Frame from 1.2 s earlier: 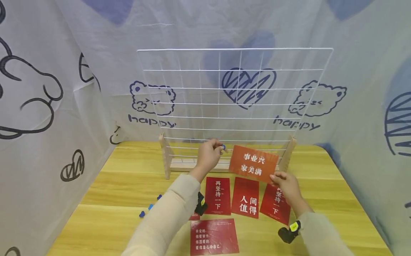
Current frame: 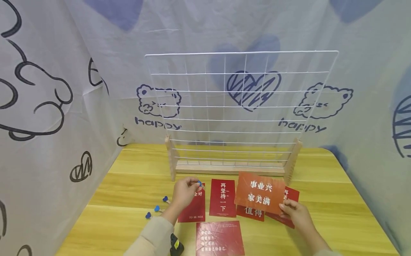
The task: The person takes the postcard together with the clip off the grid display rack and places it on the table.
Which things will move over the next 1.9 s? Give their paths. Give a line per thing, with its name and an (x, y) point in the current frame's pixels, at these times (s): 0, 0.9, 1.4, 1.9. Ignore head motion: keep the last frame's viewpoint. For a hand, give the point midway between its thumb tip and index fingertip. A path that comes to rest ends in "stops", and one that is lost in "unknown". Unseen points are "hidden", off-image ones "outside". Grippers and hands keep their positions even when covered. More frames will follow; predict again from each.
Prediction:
orange postcard with white Chinese text: (260, 193) (270, 223) (272, 232) hidden
small wooden clip with blue heart: (201, 185) (184, 211) (181, 225) (178, 233)
left hand: (199, 180) (183, 204) (179, 217) (177, 225)
right hand: (273, 200) (283, 230) (287, 239) unknown

